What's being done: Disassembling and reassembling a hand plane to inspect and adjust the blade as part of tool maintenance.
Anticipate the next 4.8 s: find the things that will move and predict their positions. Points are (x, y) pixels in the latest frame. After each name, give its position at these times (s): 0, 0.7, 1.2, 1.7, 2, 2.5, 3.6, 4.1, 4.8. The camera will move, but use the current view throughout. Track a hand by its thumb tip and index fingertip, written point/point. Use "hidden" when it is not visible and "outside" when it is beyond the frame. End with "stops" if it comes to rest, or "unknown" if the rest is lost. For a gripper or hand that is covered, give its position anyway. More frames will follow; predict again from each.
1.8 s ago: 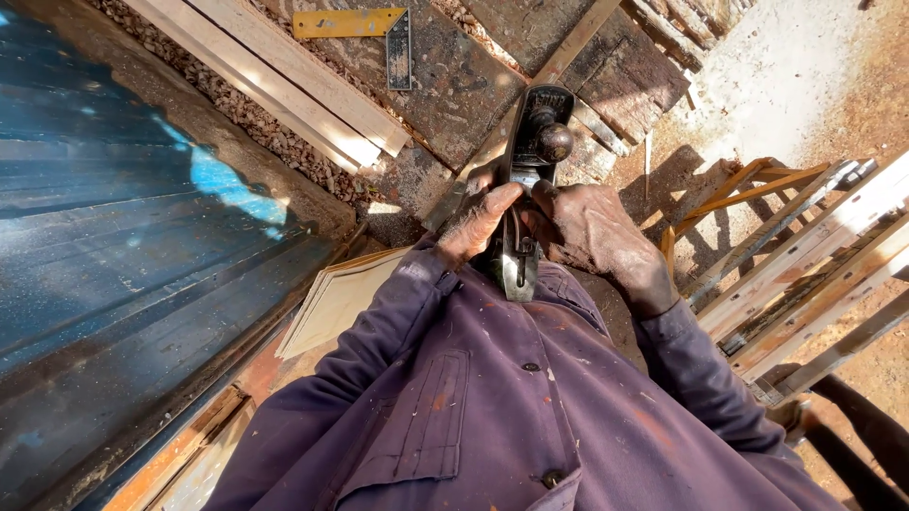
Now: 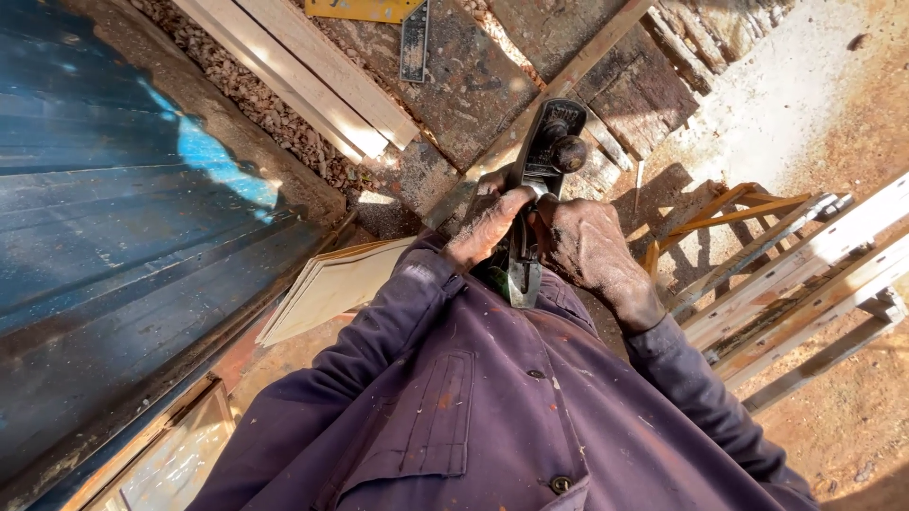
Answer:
metal hand plane: (535, 199) (528, 189) (527, 166) (535, 157) (532, 155) (526, 154) (529, 155) (528, 158) (523, 174)
left hand: (554, 149)/(546, 149) (542, 185)/(535, 165) (547, 161)/(541, 157) (547, 153)/(540, 152) (552, 148)/(545, 146) (532, 151)/(526, 159) (534, 154)/(530, 159) (533, 156)/(527, 160) (530, 157)/(533, 152)
right hand: (544, 221)/(565, 235) (532, 218)/(538, 220) (545, 190)/(544, 230) (529, 199)/(532, 222) (540, 191)/(544, 223) (538, 219)/(535, 222) (511, 237)/(520, 229) (512, 240)/(523, 243) outside

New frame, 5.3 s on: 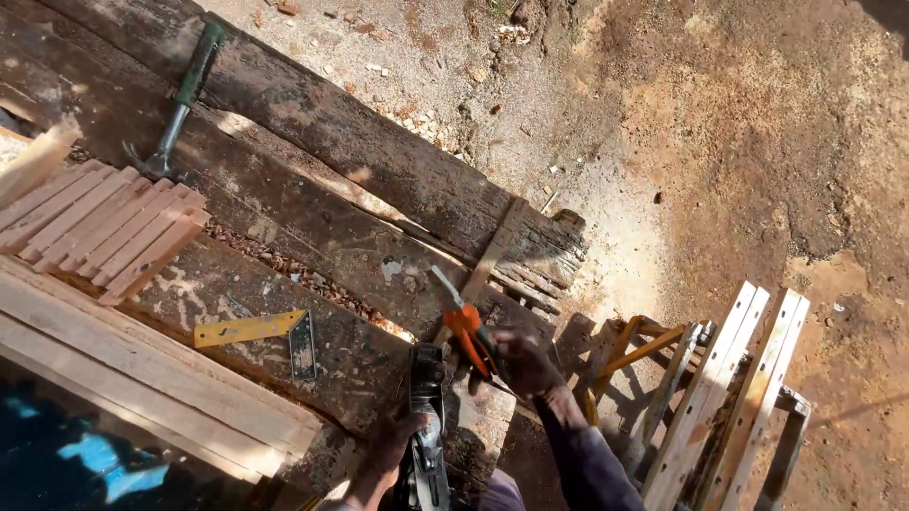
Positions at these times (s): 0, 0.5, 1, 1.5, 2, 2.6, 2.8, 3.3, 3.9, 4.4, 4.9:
metal hand plane: (425, 433) (418, 437) (431, 474) (442, 496) (441, 479) (478, 488) (484, 485) (453, 466) (429, 486) (445, 476) (457, 497)
orange-handled pliers: (467, 331) (505, 440) outside outside outside outside outside outside outside outside outside
left hand: (428, 419)/(432, 413) (420, 417)/(425, 419) (446, 457)/(465, 426) (442, 457)/(480, 454) (430, 433)/(480, 444) (484, 461)/(475, 466) (480, 460)/(488, 453) (440, 453)/(454, 434) (442, 456)/(447, 456) (444, 451)/(453, 441) (464, 492)/(464, 469)
right hand: (493, 344)/(455, 339) (512, 488)/(517, 450) outside outside outside outside outside outside outside outside outside

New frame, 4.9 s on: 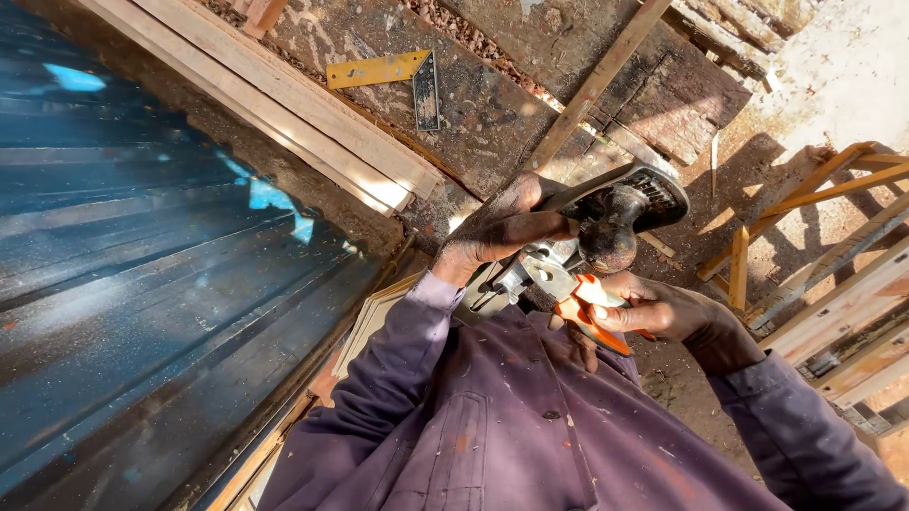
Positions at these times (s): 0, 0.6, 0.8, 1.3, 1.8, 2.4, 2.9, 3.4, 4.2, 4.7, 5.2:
metal hand plane: (565, 238) (553, 241) (552, 245) (553, 256) (550, 250) (549, 259) (543, 260) (545, 262) (486, 239) (483, 239) (496, 227)
orange-handled pliers: (578, 298) (566, 311) (558, 308) (559, 311) (549, 313) (550, 321) (549, 319) (544, 323) (536, 285) (541, 23) (544, 38)
left hand: (574, 229)/(577, 218) (554, 223)/(560, 226) (552, 226)/(558, 227) (552, 239)/(568, 240) (557, 238)/(574, 226) (557, 235)/(562, 231) (564, 239)/(570, 243) (558, 232)/(533, 247) (467, 200)/(500, 203) (474, 184)/(495, 204) (498, 178)/(511, 198)
right hand: (592, 320)/(563, 333) (577, 346)/(566, 353) (574, 336)/(550, 345) (582, 319)/(566, 333) (565, 330)/(551, 348) (552, 334)/(546, 366) (549, 330)/(538, 368) (532, 342)/(544, 379) (544, 308)/(546, 335) (536, 67)/(556, 44) (523, 184)/(545, 214)

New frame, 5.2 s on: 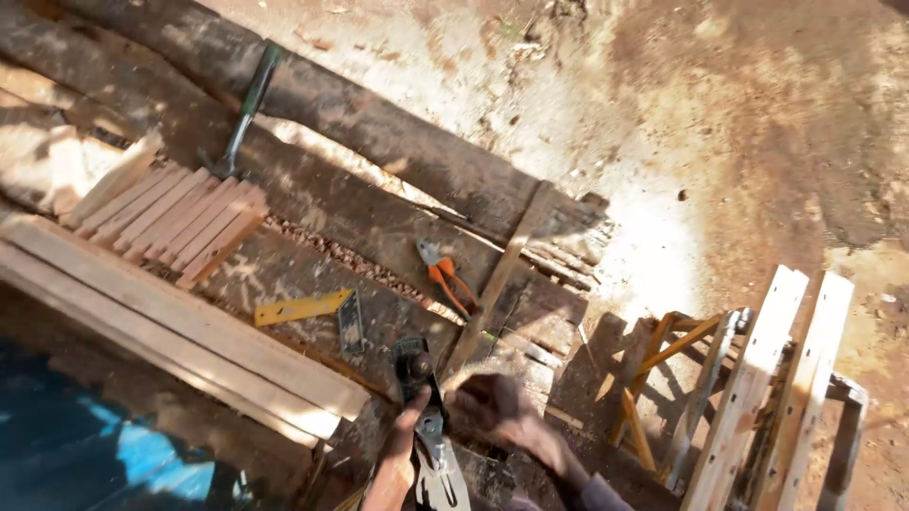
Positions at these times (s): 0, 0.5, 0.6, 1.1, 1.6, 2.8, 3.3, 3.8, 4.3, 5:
metal hand plane: (429, 433) (478, 433) (484, 435) (502, 442) (507, 434) (538, 445) (543, 445) (541, 438) (537, 439) (548, 432)
left hand: (425, 386)/(438, 402) (487, 409)/(478, 396) (492, 410)/(480, 386) (507, 409)/(498, 392) (523, 420)/(517, 409) (563, 462)/(531, 413) (565, 453)/(535, 410) (566, 444)/(519, 397) (566, 439)/(518, 393) (605, 439)/(537, 367)
right hand: (452, 391)/(474, 414) (487, 461)/(526, 482) (493, 473)/(531, 491) (512, 503)/(547, 509) (515, 504)/(533, 500) outside outside (558, 478)/(546, 495) outside/(538, 508) (535, 462)/(529, 457)

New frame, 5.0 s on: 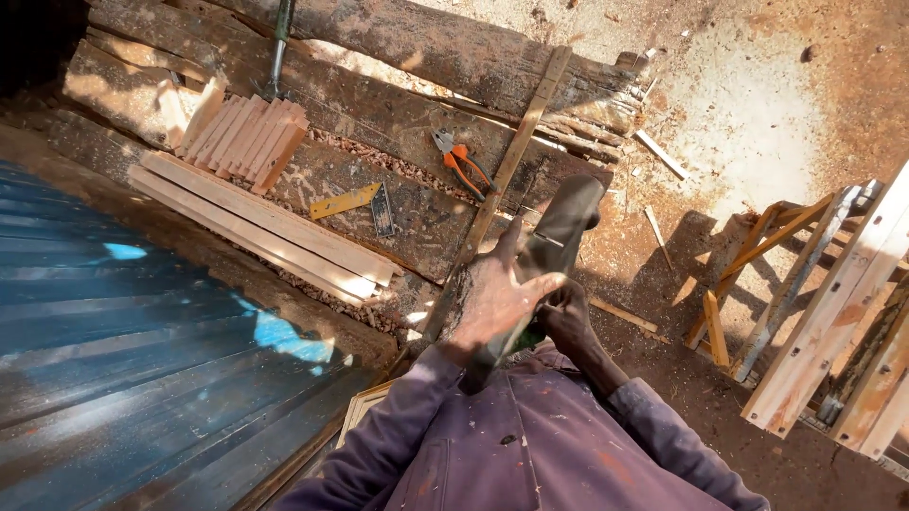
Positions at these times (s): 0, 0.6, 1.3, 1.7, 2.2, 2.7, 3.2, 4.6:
metal hand plane: (534, 281) (542, 283) (525, 292) (518, 295) (484, 292) (475, 298) (468, 303) (454, 273)
left hand: (570, 274)/(522, 223) (571, 296)/(545, 263) (548, 300)/(515, 270) (544, 295)/(507, 273) (518, 273)/(479, 263) (512, 278)/(484, 278) (478, 271)/(463, 283) (421, 250)/(443, 244)
right hand: (530, 313)/(522, 308) (525, 307)/(521, 301) (509, 313)/(509, 307) (499, 316)/(500, 311) (499, 302)/(487, 313) (501, 304)/(495, 327) (508, 300)/(512, 322) (455, 276)/(471, 284)

